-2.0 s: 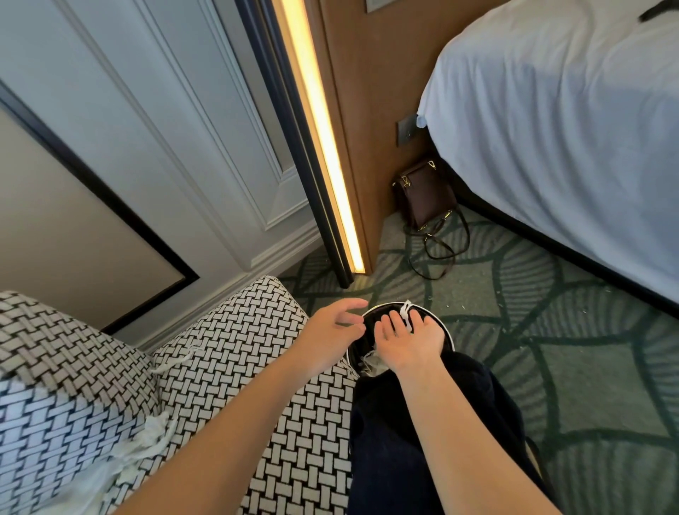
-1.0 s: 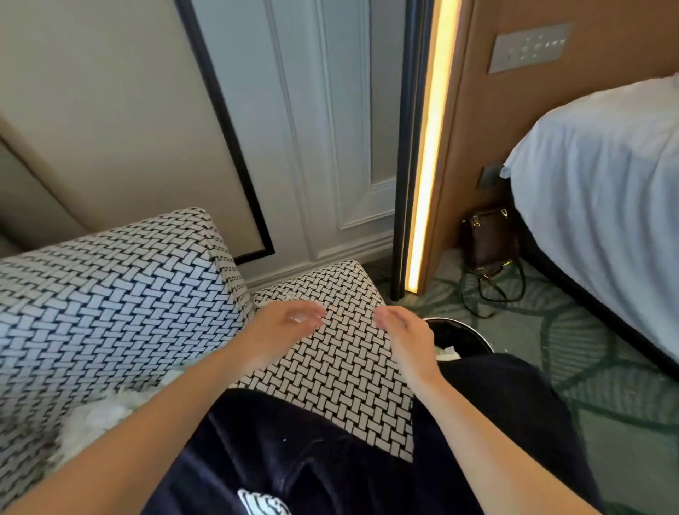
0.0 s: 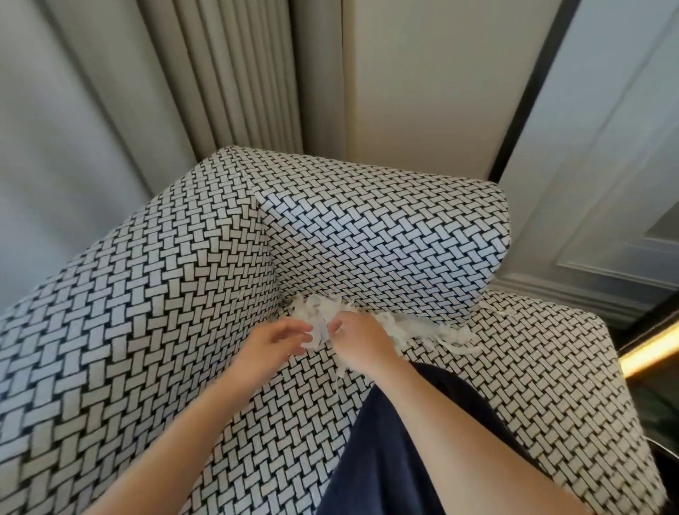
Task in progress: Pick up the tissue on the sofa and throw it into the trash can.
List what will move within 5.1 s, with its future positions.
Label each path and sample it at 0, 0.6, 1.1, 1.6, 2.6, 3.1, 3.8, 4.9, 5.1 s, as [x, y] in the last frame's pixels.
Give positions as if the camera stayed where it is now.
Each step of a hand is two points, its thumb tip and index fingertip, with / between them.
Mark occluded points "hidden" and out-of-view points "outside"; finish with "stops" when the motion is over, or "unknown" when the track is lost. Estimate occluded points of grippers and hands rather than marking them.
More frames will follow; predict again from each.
crumpled white tissue strips: hidden hidden [353, 318] [370, 305] [348, 329] [344, 337] [362, 310] outside outside
torn white tissue piece: hidden hidden [315, 312] [315, 312] [319, 312] [309, 311] [324, 278] outside outside
left hand: [305, 335]/[315, 329] [302, 351]/[309, 344] [303, 354]/[312, 348] [316, 338]/[322, 319] [324, 329]/[318, 309] [304, 312]/[307, 301] [311, 277]/[324, 268] outside outside
right hand: [333, 329]/[328, 330] [336, 343]/[335, 346] [359, 302]/[348, 307] [375, 281]/[379, 297] [344, 320]/[351, 328] [336, 333]/[340, 339] [365, 292]/[361, 299] outside outside

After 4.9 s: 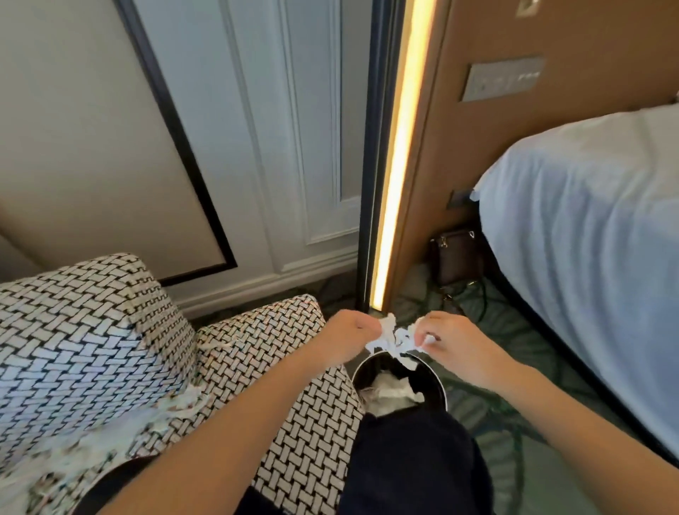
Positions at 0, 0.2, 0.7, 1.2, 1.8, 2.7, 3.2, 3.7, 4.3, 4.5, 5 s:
crumpled white tissue strips: [407, 339] [429, 351] [422, 361] hidden hidden hidden hidden hidden hidden hidden hidden
torn white tissue piece: [386, 338] [408, 345] hidden hidden hidden hidden hidden hidden hidden hidden hidden
small white tissue wad: hidden hidden hidden hidden hidden [2, 512] [2, 512] outside [26, 452] [128, 397] [340, 343]
long white tissue strip: hidden hidden hidden hidden hidden [110, 435] [110, 435] [115, 426] [172, 376] [247, 350] [399, 347]
left hand: [377, 330]/[379, 334] [400, 340]/[407, 342] [383, 345]/[391, 339] [315, 342]/[321, 334] [32, 493]/[48, 473] outside outside/[22, 504] outside outside/[29, 434] [109, 395]/[134, 383] [347, 331]/[349, 332]
right hand: [423, 342]/[417, 348] [447, 354]/[434, 354] [421, 350]/[418, 344] [387, 331]/[379, 330] [117, 425]/[107, 422] [105, 461]/[108, 414] [118, 455]/[127, 417] [116, 459]/[123, 411] [204, 387]/[203, 347] [273, 359]/[275, 326] [423, 359]/[419, 337]

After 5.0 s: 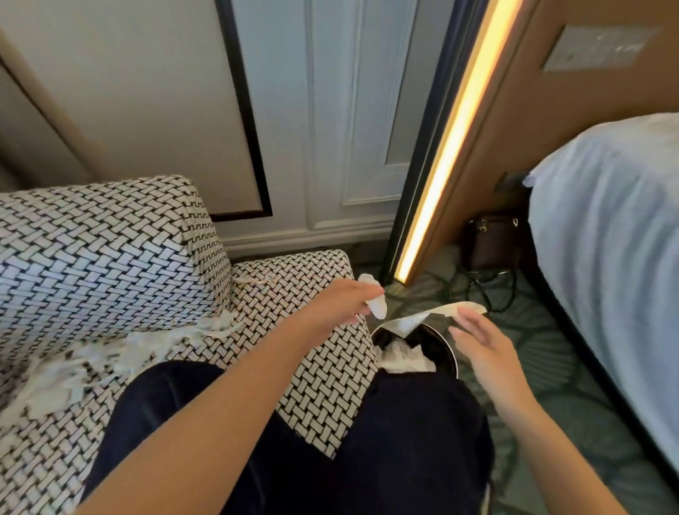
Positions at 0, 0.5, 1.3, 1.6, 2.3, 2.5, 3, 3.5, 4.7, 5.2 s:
long white tissue strip: [430, 314] [452, 335] hidden hidden hidden hidden hidden hidden hidden hidden
small crumpled white tissue scrap: hidden hidden hidden hidden hidden hidden hidden [129, 347] [143, 341] [142, 343]
left hand: [383, 287]/[382, 290] [402, 313]/[410, 303] [309, 312]/[318, 303] [204, 309]/[219, 298] [53, 408]/[67, 396] [42, 423]/[59, 407] [61, 416]/[75, 402] [133, 420]/[139, 385] [101, 374]/[110, 369] [117, 382]/[113, 376]
right hand: [451, 330]/[451, 309] [460, 348]/[463, 330] [398, 317]/[390, 304] [287, 310]/[280, 296] [113, 359]/[108, 357] [114, 386]/[117, 359] [138, 389]/[155, 364] [126, 347]/[124, 344] [137, 338]/[135, 339] [137, 341]/[135, 340]

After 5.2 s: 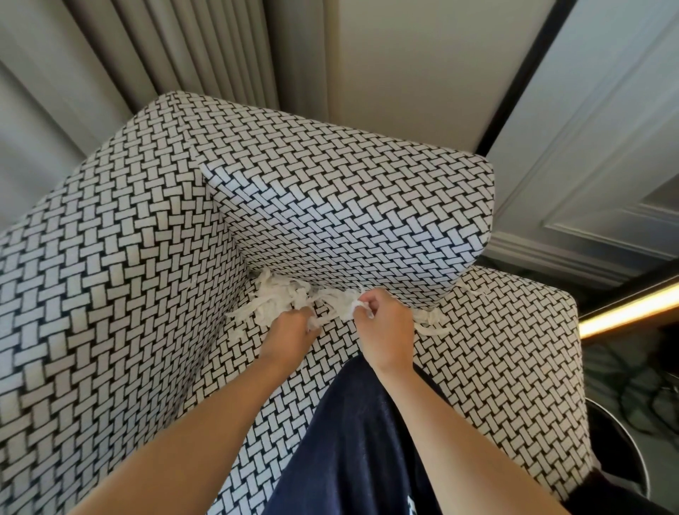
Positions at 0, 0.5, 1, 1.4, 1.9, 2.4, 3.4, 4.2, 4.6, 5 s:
small crumpled white tissue scrap: [363, 307] [360, 310] [358, 313] [367, 313] [485, 333] outside outside hidden hidden hidden
twisted white tissue strip: [323, 317] [326, 319] [327, 315] [321, 305] [422, 315] outside hidden hidden hidden hidden
left hand: [318, 324]/[312, 315] [306, 330]/[315, 316] [310, 321]/[314, 324] [304, 311]/[308, 313] [383, 295]/[389, 284] [640, 356]/[628, 357] [672, 448]/outside [671, 423]/[676, 418] [530, 350]/[536, 342] [363, 303]/[375, 296]
right hand: [360, 304]/[357, 301] [358, 307]/[354, 304] [358, 308]/[355, 307] [368, 311]/[361, 293] [495, 334]/[482, 317] outside outside outside [582, 370]/[569, 350] [410, 321]/[400, 310]

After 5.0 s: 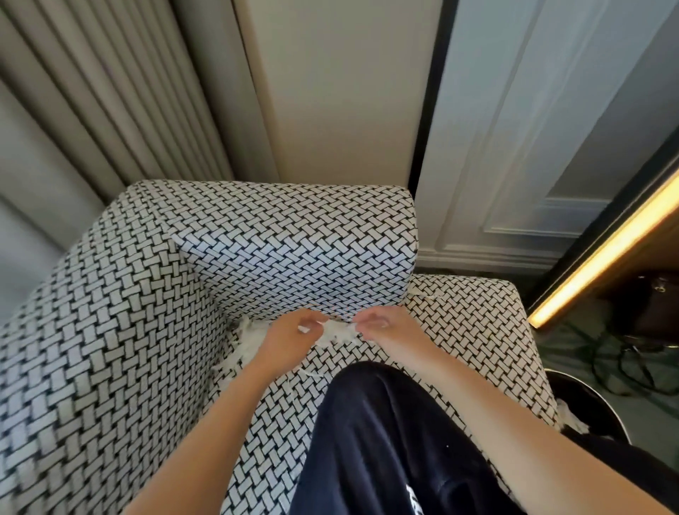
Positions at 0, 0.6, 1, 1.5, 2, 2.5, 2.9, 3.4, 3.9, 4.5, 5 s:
large white tissue piece: [250, 342] [250, 342] [250, 342] [250, 347] [265, 358] [304, 324] [305, 321] [310, 319] [310, 322] [355, 327] [525, 316]
ragged white tissue strips: hidden hidden hidden hidden [267, 333] [267, 333] [267, 333] [279, 331] [273, 338] [281, 337] [432, 307]
left hand: [321, 323]/[329, 316] [263, 366]/[238, 344] [236, 363]/[236, 354] [248, 355]/[251, 351] [262, 358]/[252, 349] [248, 358]/[249, 327] [256, 338]/[254, 323] [269, 336]/[268, 330] [270, 351]/[268, 352] [268, 345]/[264, 338] [413, 299]/[409, 290]
right hand: [359, 325]/[350, 320] [294, 345]/[286, 342] [282, 352]/[279, 355] [272, 357]/[264, 320] [273, 355]/[269, 351] [308, 328]/[311, 337] [306, 324]/[310, 328] [311, 322]/[313, 326] [313, 324]/[315, 331] [370, 338]/[362, 324] [544, 324]/[535, 315]

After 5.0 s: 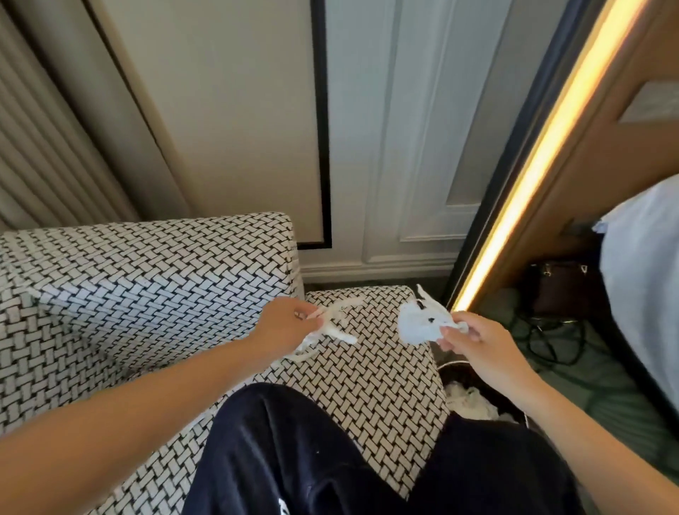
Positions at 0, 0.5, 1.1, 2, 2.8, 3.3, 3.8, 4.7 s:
large white tissue piece: [423, 321] [547, 373] [562, 394] [552, 418] hidden hidden hidden hidden
ragged white tissue strips: [331, 322] [501, 345] hidden hidden hidden hidden hidden hidden
left hand: [320, 315]/[320, 306] [481, 341]/[478, 333] [497, 375]/[487, 365] [463, 347]/[463, 345] [212, 345]/[218, 344] [203, 412]/[205, 388] [224, 407]/[197, 371] [208, 379]/[203, 384]
right hand: [438, 327]/[435, 319] [558, 384]/[557, 385] [566, 406]/[558, 406] [533, 366]/[521, 364] [269, 354]/[264, 350] [237, 396]/[252, 383] [242, 401]/[254, 387] [238, 400]/[249, 380]

